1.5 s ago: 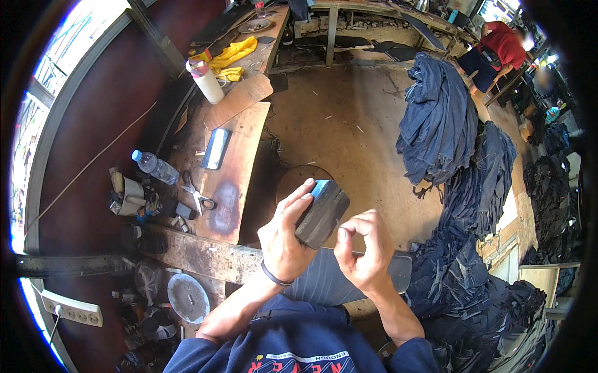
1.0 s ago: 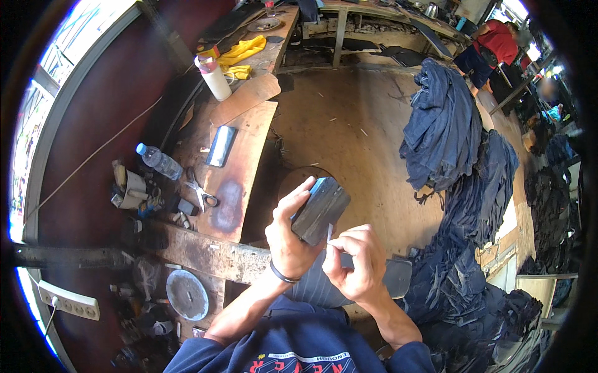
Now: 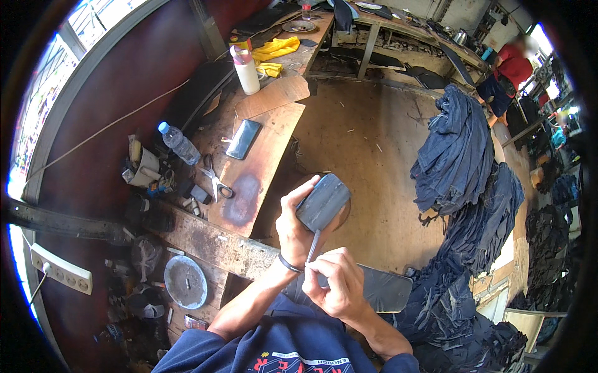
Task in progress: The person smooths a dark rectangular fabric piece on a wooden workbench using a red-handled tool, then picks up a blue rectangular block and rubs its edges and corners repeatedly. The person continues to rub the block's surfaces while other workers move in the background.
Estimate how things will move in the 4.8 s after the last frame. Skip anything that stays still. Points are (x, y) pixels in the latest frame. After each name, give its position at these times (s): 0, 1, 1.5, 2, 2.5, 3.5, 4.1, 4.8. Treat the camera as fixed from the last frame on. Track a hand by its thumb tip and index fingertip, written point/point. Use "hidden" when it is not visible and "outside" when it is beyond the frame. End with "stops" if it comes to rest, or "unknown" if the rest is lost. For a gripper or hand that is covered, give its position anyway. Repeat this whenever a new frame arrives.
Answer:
blue and dark rectangular block: (322, 202) (218, 220) (248, 214) (272, 222) (275, 222) (314, 222) (309, 234) (312, 238)
thin gray strip: (313, 247) (259, 244) hidden hidden hidden hidden hidden hidden
left hand: (340, 208)/(309, 184) (234, 220)/(211, 214) (266, 223)/(239, 205) (292, 239)/(262, 207) (295, 238)/(265, 207) (317, 238)/(312, 200) (319, 246)/(315, 208) (315, 279)/(314, 209)
right hand: (307, 267)/(313, 265) (270, 250)/(278, 247) (282, 227)/(282, 225) (303, 216)/(303, 221) (289, 234)/(285, 229) (322, 236)/(322, 228) (302, 235)/(310, 202) (317, 269)/(334, 203)

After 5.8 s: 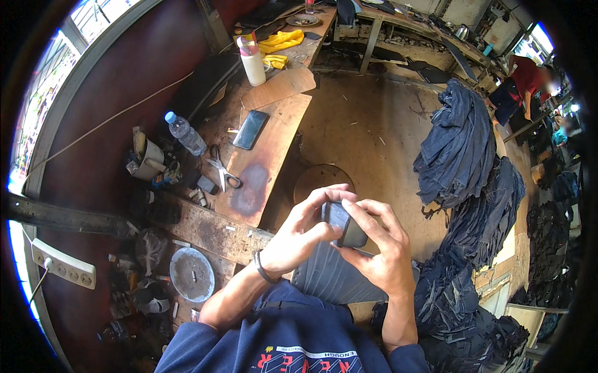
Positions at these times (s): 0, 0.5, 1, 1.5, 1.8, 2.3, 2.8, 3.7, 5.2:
blue and dark rectangular block: (343, 225) (345, 225) (344, 249) (347, 228) (341, 229) stops
left hand: (334, 237)/(351, 198) (339, 235)/(353, 199) (335, 212)/(360, 221) (332, 210)/(357, 197) (326, 212)/(349, 197) (324, 216)/(347, 202) (326, 222)/(342, 200) (329, 223)/(343, 201) unknown
right hand: (343, 248)/(345, 202) (346, 249)/(350, 200) (362, 270)/(356, 219) (351, 224)/(359, 205) (353, 223)/(351, 207) (357, 230)/(351, 209) stops

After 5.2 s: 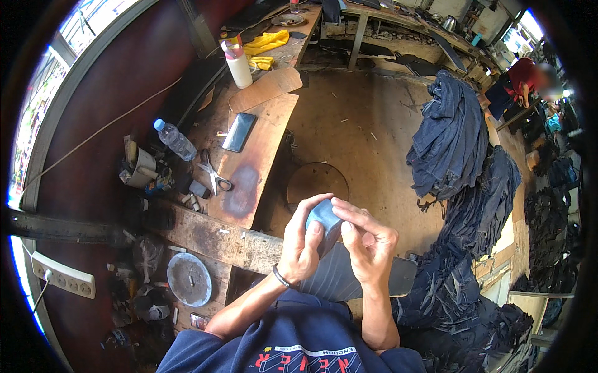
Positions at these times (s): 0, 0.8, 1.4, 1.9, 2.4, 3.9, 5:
blue and dark rectangular block: (325, 225) (323, 230) (321, 225) (317, 225) (314, 225) (317, 234) (325, 254)
right hand: (343, 225)/(337, 206) (345, 229)/(334, 215) (342, 226)/(331, 211) (339, 225)/(328, 210) (334, 223)/(325, 209) (353, 242)/(355, 229) (341, 254)/(349, 243)

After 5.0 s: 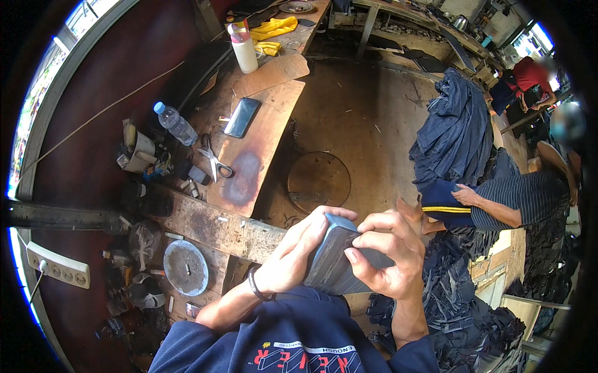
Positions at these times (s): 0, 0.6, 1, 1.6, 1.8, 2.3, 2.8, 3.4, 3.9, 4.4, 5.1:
blue and dark rectangular block: (331, 250) (330, 249) (329, 248) (329, 246) (329, 246) (328, 243) (330, 239) (330, 236) (289, 249) (250, 255) (258, 259)
left hand: (322, 215)/(351, 216) (323, 220)/(349, 213) (322, 220)/(347, 212) (320, 217)/(347, 211) (320, 217)/(346, 211) (318, 219)/(343, 207) (317, 220)/(339, 204) (319, 222)/(334, 197) (272, 235)/(293, 216) (226, 234)/(256, 219) (232, 228)/(270, 223)
right hand: (348, 250)/(357, 239) (347, 249)/(357, 237) (347, 250)/(357, 237) (345, 247)/(352, 236) (343, 248)/(352, 236) (344, 245)/(351, 234) (343, 242)/(351, 231) (345, 239)/(354, 228) (338, 243)/(349, 230) (343, 248)/(365, 239) (341, 248)/(363, 240)

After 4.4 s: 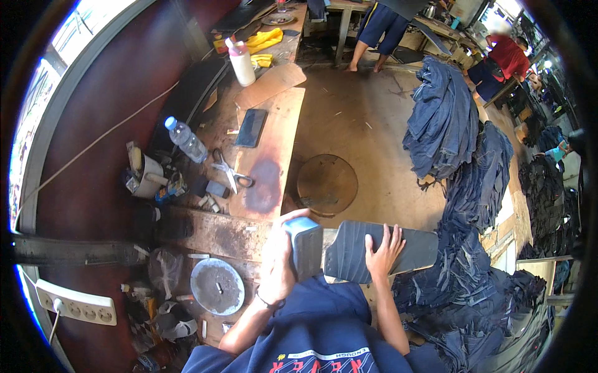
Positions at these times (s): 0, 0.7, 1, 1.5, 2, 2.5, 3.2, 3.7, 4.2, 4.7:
blue and dark rectangular block: (305, 247) (308, 252) (307, 248) (330, 254) (341, 255) (339, 249) (429, 234) (440, 233) (437, 228) (436, 224)
left hand: (281, 230)/(302, 213) (279, 226)/(312, 216) (276, 221)/(311, 209) (305, 222)/(338, 214) (317, 221)/(351, 223) (322, 212)/(352, 213) (427, 223)/(422, 204) (439, 222)/(436, 206) (437, 208)/(430, 201) (438, 210)/(431, 197)
right hand: (369, 237)/(387, 224) (367, 237)/(386, 225) (367, 236)/(386, 225) (371, 234)/(388, 226) (370, 235)/(387, 227) (368, 235)/(385, 226) (442, 236)/(456, 223) (451, 231)/(461, 224) (449, 222)/(459, 216) (448, 222)/(457, 215)

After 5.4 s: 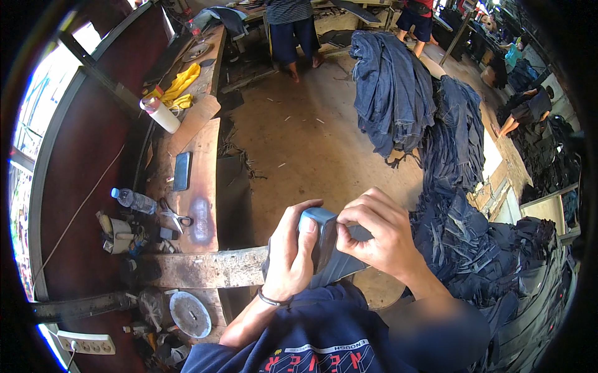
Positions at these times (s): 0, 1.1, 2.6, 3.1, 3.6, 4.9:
left hand: (310, 220)/(318, 204) (306, 213)/(317, 200) (303, 216)/(320, 205) (306, 217)/(323, 210) (302, 219)/(326, 211) (304, 232)/(316, 208)
right hand: (344, 225)/(347, 220) (344, 217)/(342, 213) (338, 219)/(335, 213) (339, 223)/(340, 220) (339, 232)/(343, 226) (339, 240)/(342, 234)

